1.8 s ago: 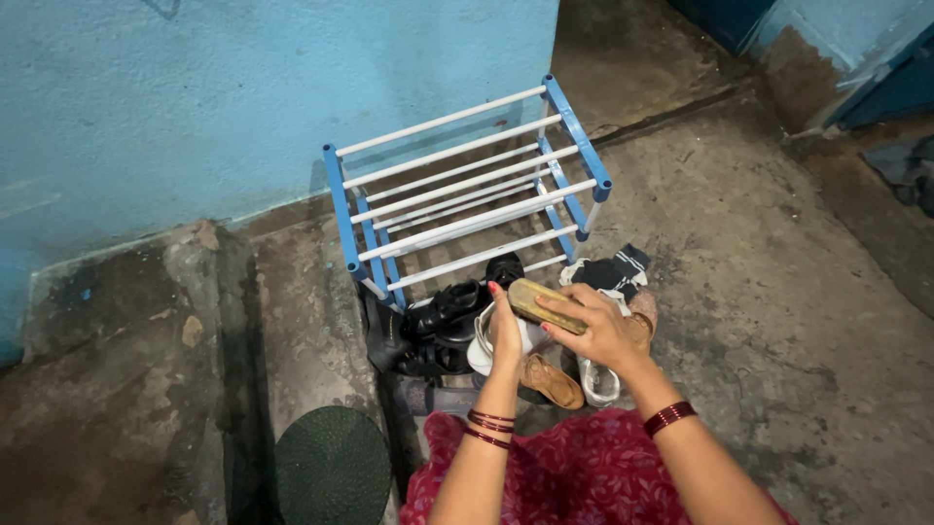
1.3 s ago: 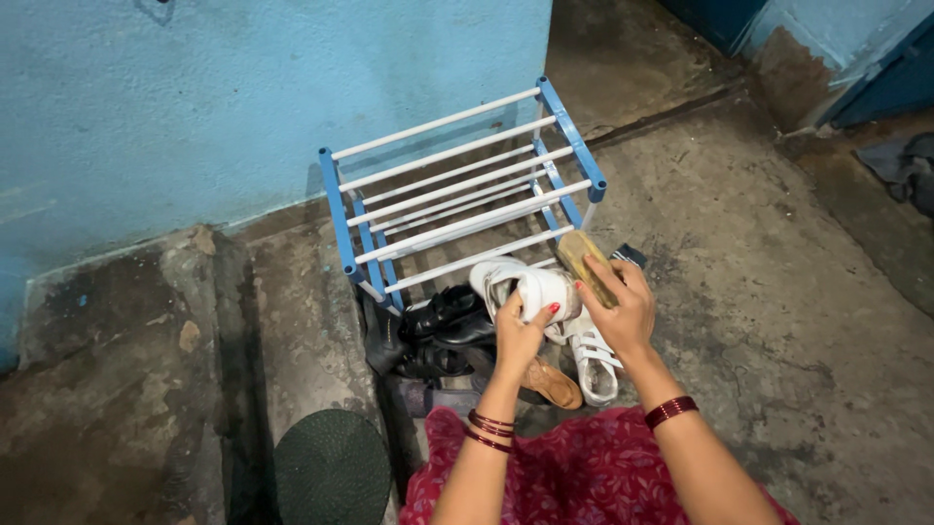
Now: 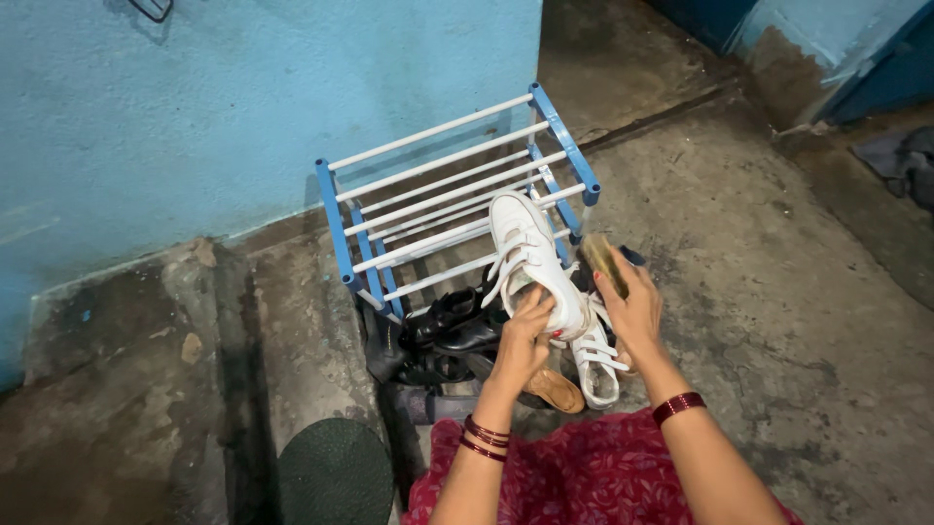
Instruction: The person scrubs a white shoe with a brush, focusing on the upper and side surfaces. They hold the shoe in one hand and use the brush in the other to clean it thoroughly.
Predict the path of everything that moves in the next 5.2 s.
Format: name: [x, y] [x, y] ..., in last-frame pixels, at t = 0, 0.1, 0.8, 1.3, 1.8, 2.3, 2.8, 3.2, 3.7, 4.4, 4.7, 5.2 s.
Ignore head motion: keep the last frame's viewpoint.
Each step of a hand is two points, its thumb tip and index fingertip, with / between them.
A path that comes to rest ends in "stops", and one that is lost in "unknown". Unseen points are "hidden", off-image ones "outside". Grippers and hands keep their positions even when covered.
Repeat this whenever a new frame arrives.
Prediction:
white strap sneaker: [533, 262] [533, 267] [546, 280] [557, 290] [546, 287] [526, 291] [517, 290] [537, 297] [536, 295] [513, 294] [505, 303] [521, 287]
wooden shoe brush: [604, 265] [588, 261] [590, 271] [594, 274] [572, 279] [554, 290] [544, 296] [540, 295] [639, 250] [628, 259] [548, 284] [629, 254]
left hand: [543, 332]/[558, 310] [541, 335]/[558, 312] [545, 353]/[564, 343] [554, 356]/[571, 335] [545, 320]/[558, 320] [510, 315]/[525, 311] [469, 300]/[506, 280] [496, 296]/[524, 286] [530, 301]/[526, 289] [538, 306]/[532, 305] [534, 312]/[529, 304] [513, 299]/[506, 286]
right hand: [600, 277]/[612, 246] [590, 280]/[597, 248] [570, 282]/[596, 249] [578, 300]/[610, 248] [567, 309]/[589, 252] [548, 319]/[569, 263] [532, 320]/[550, 271] [540, 317]/[541, 279] [628, 265]/[661, 234] [619, 270]/[636, 249] [545, 308]/[553, 277] [619, 269]/[642, 240]

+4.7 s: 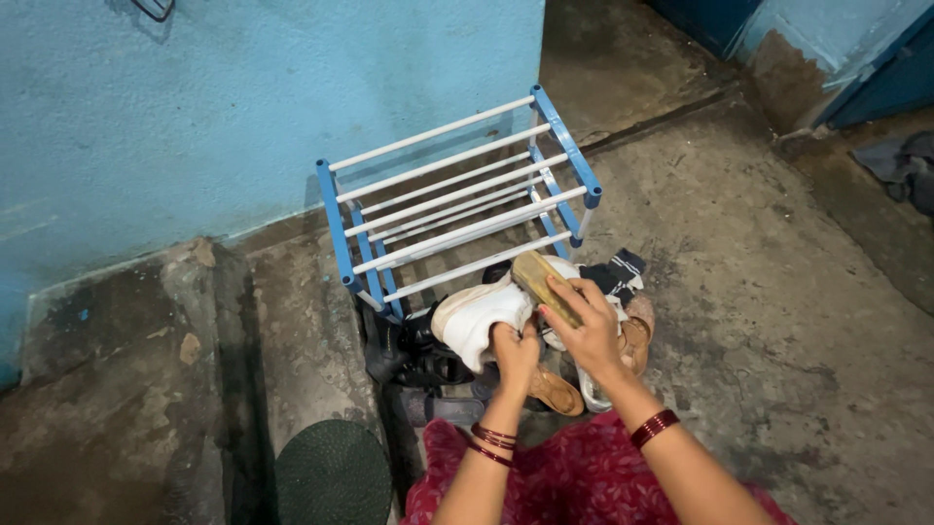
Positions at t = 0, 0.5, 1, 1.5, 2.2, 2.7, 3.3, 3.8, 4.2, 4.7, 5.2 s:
white strap sneaker: [504, 306] [520, 290] [529, 283] [528, 290] [531, 295] [520, 290] [548, 306] [511, 300] [531, 309] [522, 308] [524, 305]
wooden shoe brush: [547, 287] [628, 257] [523, 313] [573, 281] [593, 276] [540, 304] [530, 309] [539, 328] [548, 294] [601, 268] [541, 298]
left hand: [533, 315]/[528, 307] [512, 302]/[505, 289] [477, 304]/[500, 291] [481, 303]/[507, 286] [479, 301]/[517, 282] [473, 301]/[512, 285] [501, 305]/[529, 298] [470, 301]/[489, 289] [505, 305]/[523, 298] [499, 306]/[516, 296] [487, 304]/[503, 291]
right hand: [544, 311]/[552, 280] [618, 272]/[642, 244] [528, 339]/[524, 307] [565, 299]/[585, 262] [585, 288]/[609, 259] [542, 330]/[545, 290] [528, 334]/[538, 294] [544, 354]/[534, 318] [543, 319]/[551, 281] [587, 287]/[608, 259] [540, 322]/[547, 286]

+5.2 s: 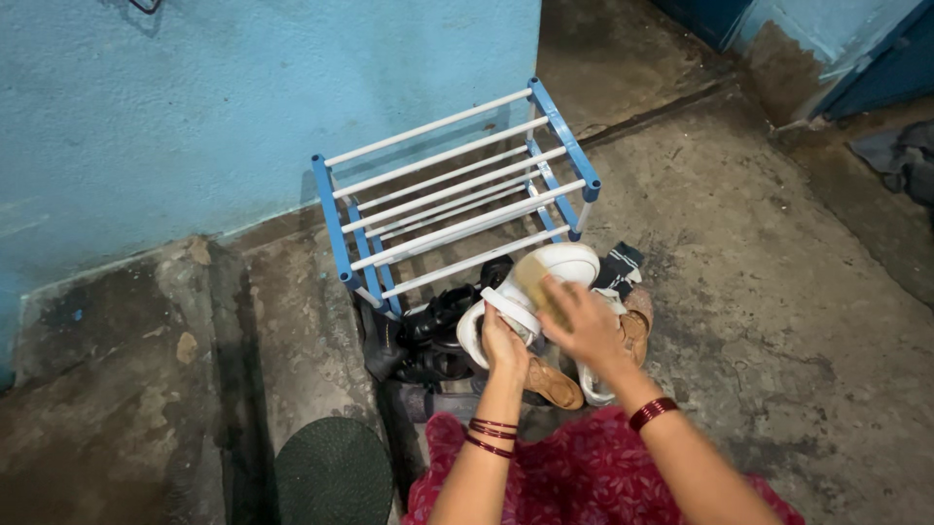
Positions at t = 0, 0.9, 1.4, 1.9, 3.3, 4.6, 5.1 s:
white strap sneaker: [525, 299] [527, 303] [523, 297] [525, 300] [524, 298] [520, 317] [519, 317]
wooden shoe brush: [543, 292] [602, 262] [519, 316] [589, 267] [600, 262] [559, 287] [552, 287]
left hand: [489, 298]/[504, 285] [484, 294]/[509, 282] [478, 295]/[509, 286] [489, 294]/[511, 286] [478, 296]/[503, 286] [563, 321]/[554, 330] [553, 310]/[558, 319]
right hand: [542, 316]/[550, 280] [591, 284]/[613, 251] [520, 344]/[525, 298] [578, 293]/[596, 261] [588, 282]/[611, 249] [567, 308]/[555, 273] [564, 310]/[549, 276]

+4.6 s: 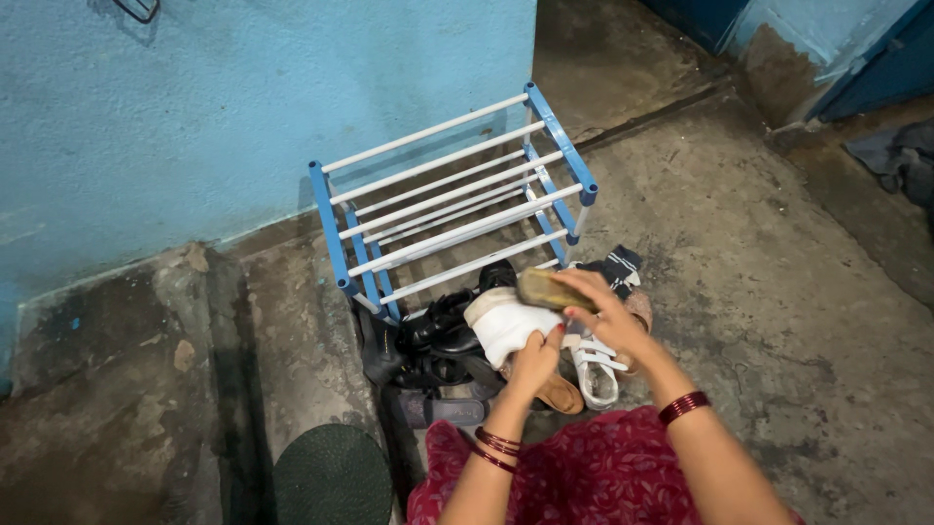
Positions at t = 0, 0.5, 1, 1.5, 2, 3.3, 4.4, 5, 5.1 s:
white strap sneaker: [517, 322] [515, 323] [537, 314] [526, 298] [527, 296] [510, 291] [522, 306] stops
wooden shoe brush: [555, 292] [548, 293] [609, 275] [577, 269] [582, 266] [534, 316] [582, 274] [615, 265] [595, 271]
left hand: [559, 326]/[551, 334] [549, 315]/[555, 324] [507, 301]/[523, 328] [495, 299]/[514, 287] [476, 299]/[514, 284] [474, 297]/[501, 289] [484, 300]/[515, 288] stops
right hand: [563, 313]/[550, 278] [560, 315]/[544, 281] [619, 288]/[619, 263] [569, 291]/[588, 258] [571, 292]/[589, 258] [527, 340]/[534, 301] [564, 294]/[583, 259] [597, 277]/[622, 244] [579, 293]/[598, 265]

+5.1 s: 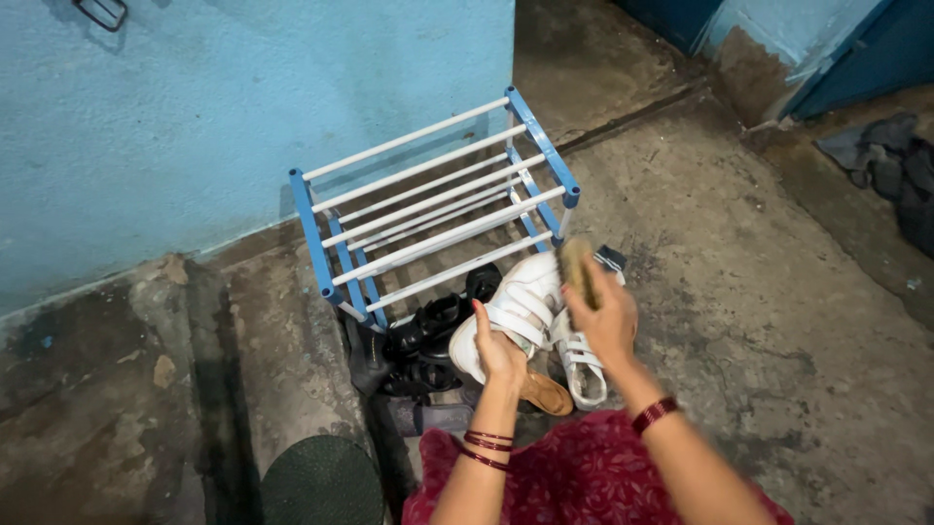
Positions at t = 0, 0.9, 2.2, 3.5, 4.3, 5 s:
white strap sneaker: [514, 311] [530, 310] [521, 303] [511, 336] stops
wooden shoe brush: [581, 273] [541, 308] [530, 321] [544, 306] [497, 352] [527, 321]
left hand: [474, 304]/[502, 295] [504, 305]/[521, 293] [476, 311]/[521, 299] [554, 331]/[563, 324] [569, 361]/[568, 341] [563, 343]/[563, 336]
right hand: [565, 295]/[584, 266] [533, 332]/[543, 288] [524, 344]/[532, 300] [551, 328]/[534, 293] [525, 361]/[494, 349] [543, 342]/[523, 320]

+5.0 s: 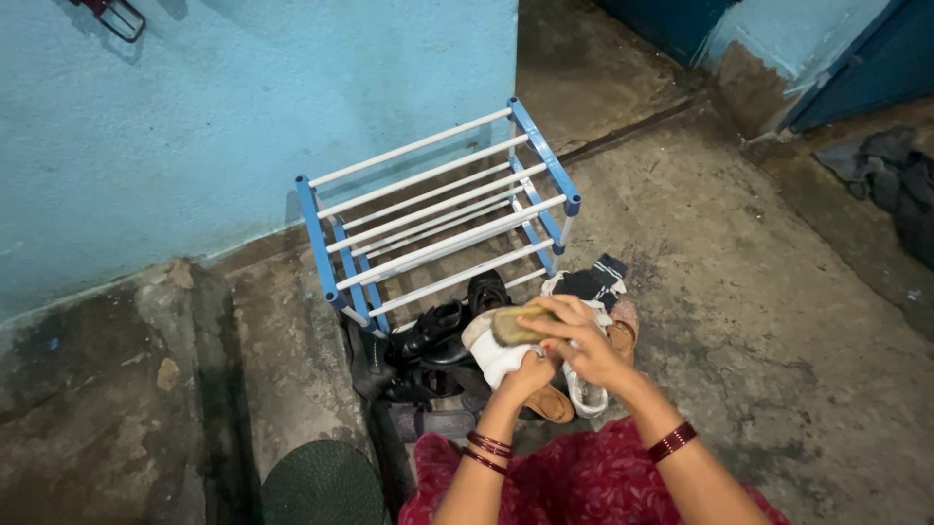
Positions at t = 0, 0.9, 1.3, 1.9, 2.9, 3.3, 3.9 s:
white strap sneaker: [514, 341] [526, 310] [513, 298] [507, 301] [536, 312] [510, 301] [527, 313]
wooden shoe brush: [525, 325] [587, 274] [533, 324] [546, 326] [593, 287] [534, 320] [558, 294]
left hand: [562, 348]/[562, 341] [489, 306]/[520, 294] [469, 309]/[490, 294] [475, 312]/[497, 293] [506, 311]/[532, 301] [481, 304]/[514, 294] [533, 316]/[542, 310]
right hand: [541, 346]/[521, 324] [576, 298]/[583, 267] [522, 342]/[541, 302] [541, 333]/[560, 302] [582, 292]/[612, 266] [527, 337]/[537, 298] [550, 315]/[561, 277]

